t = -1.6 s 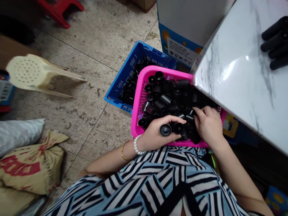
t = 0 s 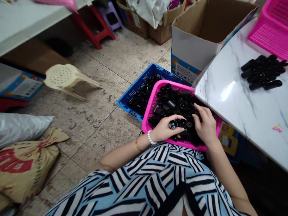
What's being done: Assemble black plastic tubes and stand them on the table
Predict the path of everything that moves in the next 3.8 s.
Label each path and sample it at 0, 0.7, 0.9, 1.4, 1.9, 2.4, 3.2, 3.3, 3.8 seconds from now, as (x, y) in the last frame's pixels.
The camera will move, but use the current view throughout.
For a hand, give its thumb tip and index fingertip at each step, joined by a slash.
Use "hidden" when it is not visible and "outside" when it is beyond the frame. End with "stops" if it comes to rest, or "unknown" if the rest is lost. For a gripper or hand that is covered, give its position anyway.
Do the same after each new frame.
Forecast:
bunch of black plastic tubes: (177, 124) (188, 123) (185, 124) (182, 130) (184, 135) (164, 126) (146, 108) (145, 106) (146, 105)
left hand: (184, 130)/(185, 122) (196, 132)/(196, 120) (192, 133)/(193, 123) (189, 139)/(193, 129) (189, 145)/(195, 136) (172, 135)/(178, 123) (152, 109)/(152, 101) (150, 108)/(151, 100) (150, 106)/(151, 99)
right hand: (196, 115)/(194, 106) (204, 132)/(208, 120) (199, 131)/(202, 121) (196, 112)/(192, 104) (185, 98)/(182, 97) (177, 97)/(180, 102) (182, 112)/(180, 107) (179, 115)/(176, 111) (180, 116)/(177, 114)

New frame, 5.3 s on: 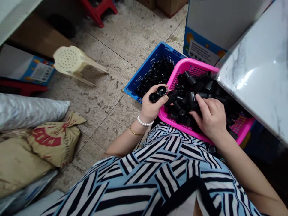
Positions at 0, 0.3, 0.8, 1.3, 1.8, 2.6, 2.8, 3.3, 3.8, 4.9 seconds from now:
bunch of black plastic tubes: (161, 95) (160, 94) (160, 96) (164, 95) (185, 98) (183, 99) (183, 101) (192, 109) (200, 109) (223, 107)
black plastic tube: hidden hidden hidden hidden hidden hidden hidden (217, 112) (233, 110) (287, 126)
left hand: (169, 98)/(166, 87) (167, 96)/(166, 86) (169, 99)/(166, 88) (173, 100)/(170, 88) (193, 103)/(192, 93) (192, 106)/(190, 94) (193, 110)/(192, 96) (203, 118)/(203, 103) (215, 120)/(214, 105) (238, 120)/(239, 104)
right hand: (194, 113)/(197, 96) (197, 129)/(193, 124) (202, 122)/(202, 113) (192, 118)/(191, 108) (198, 134)/(193, 121) (210, 119)/(209, 111) (198, 116)/(196, 107) (216, 117)/(225, 102) (231, 114)/(238, 102) (270, 120)/(275, 117)

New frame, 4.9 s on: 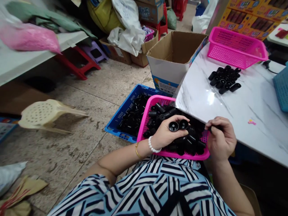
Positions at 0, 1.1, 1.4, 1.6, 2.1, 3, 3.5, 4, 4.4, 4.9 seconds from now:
bunch of black plastic tubes: (179, 126) (185, 133) (184, 132) (186, 129) (185, 128) (202, 88) (208, 74) (212, 79) stops
black plastic tube: (215, 128) (194, 131) (188, 135) (194, 130) (192, 127) (237, 96) stops
left hand: (189, 133)/(188, 122) (192, 136)/(195, 127) (187, 135)/(193, 128) (192, 134)/(196, 126) (189, 135)/(195, 125) (213, 82)/(209, 86) (212, 77)/(209, 75) (191, 121)/(193, 117) (167, 138)/(169, 134) (175, 124)/(180, 121)
right hand: (207, 128)/(208, 125) (191, 136)/(194, 121) (186, 139)/(187, 123) (192, 134)/(195, 120) (183, 138)/(181, 121) (230, 98)/(233, 93) (229, 94)/(239, 91) (216, 137)/(218, 127) (186, 131)/(185, 125) (196, 132)/(194, 125)

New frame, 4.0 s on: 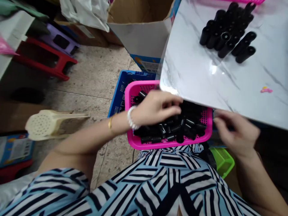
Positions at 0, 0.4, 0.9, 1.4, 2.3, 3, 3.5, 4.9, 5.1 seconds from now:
bunch of black plastic tubes: hidden hidden hidden (167, 131) (152, 146) (136, 143) (141, 136) (137, 137) (141, 138)
left hand: (181, 109)/(183, 102) (158, 132)/(159, 127) (166, 113)/(171, 108) (175, 141)/(170, 126) (161, 151)/(160, 138) (150, 144)/(143, 134) (152, 136)/(147, 127) (152, 139)/(144, 129) (154, 140)/(149, 130)
right hand: (216, 120)/(217, 109) (181, 118)/(179, 110) (191, 118)/(189, 110) (179, 135)/(180, 125) (166, 141)/(164, 127) (171, 136)/(162, 126) (174, 117)/(169, 114) (164, 136)/(165, 112) (165, 142)/(161, 132)

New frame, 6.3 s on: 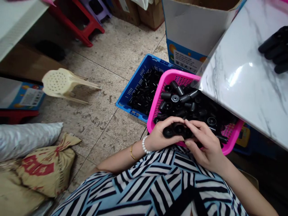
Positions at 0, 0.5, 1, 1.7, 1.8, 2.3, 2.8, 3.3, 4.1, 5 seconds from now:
bunch of black plastic tubes: (175, 130) (174, 127) (175, 127) (173, 141) (171, 142) (155, 125) (149, 122) (167, 129) (172, 128) (173, 127)
left hand: (184, 139)/(184, 122) (184, 134)/(183, 120) (184, 132)/(184, 122) (181, 151)/(186, 139) (179, 153)/(184, 140) (160, 131)/(160, 119) (152, 127)/(154, 116) (176, 135)/(176, 123) (182, 134)/(184, 122) (182, 133)/(184, 121)
right hand: (188, 142)/(186, 121) (187, 108)/(186, 103) (191, 136)/(186, 125) (192, 120)/(185, 114) (188, 122)/(182, 118) (172, 109)/(167, 93) (194, 124)/(195, 123) (183, 100)/(183, 100) (181, 131)/(175, 115) (175, 131)/(172, 118)

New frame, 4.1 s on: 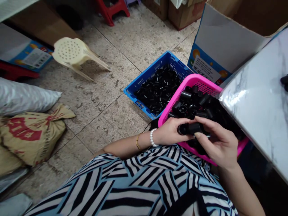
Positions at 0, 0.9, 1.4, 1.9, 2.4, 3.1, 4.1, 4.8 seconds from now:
bunch of black plastic tubes: (184, 129) (186, 128) (187, 131) (192, 130) (217, 125) (252, 100) (286, 86) outside
black plastic tube: (195, 128) (196, 128) (196, 134) (209, 141) (244, 142) outside outside outside
left hand: (195, 138)/(197, 127) (194, 136)/(197, 126) (190, 138)/(193, 133) (202, 144)/(208, 128) (221, 141)/(219, 130) (260, 108)/(258, 101) (287, 89)/(287, 79) (286, 87)/(283, 79)
right hand: (197, 134)/(198, 118) (191, 133)/(194, 120) (185, 137)/(188, 124) (191, 143)/(211, 119) (220, 140)/(236, 121) outside outside outside

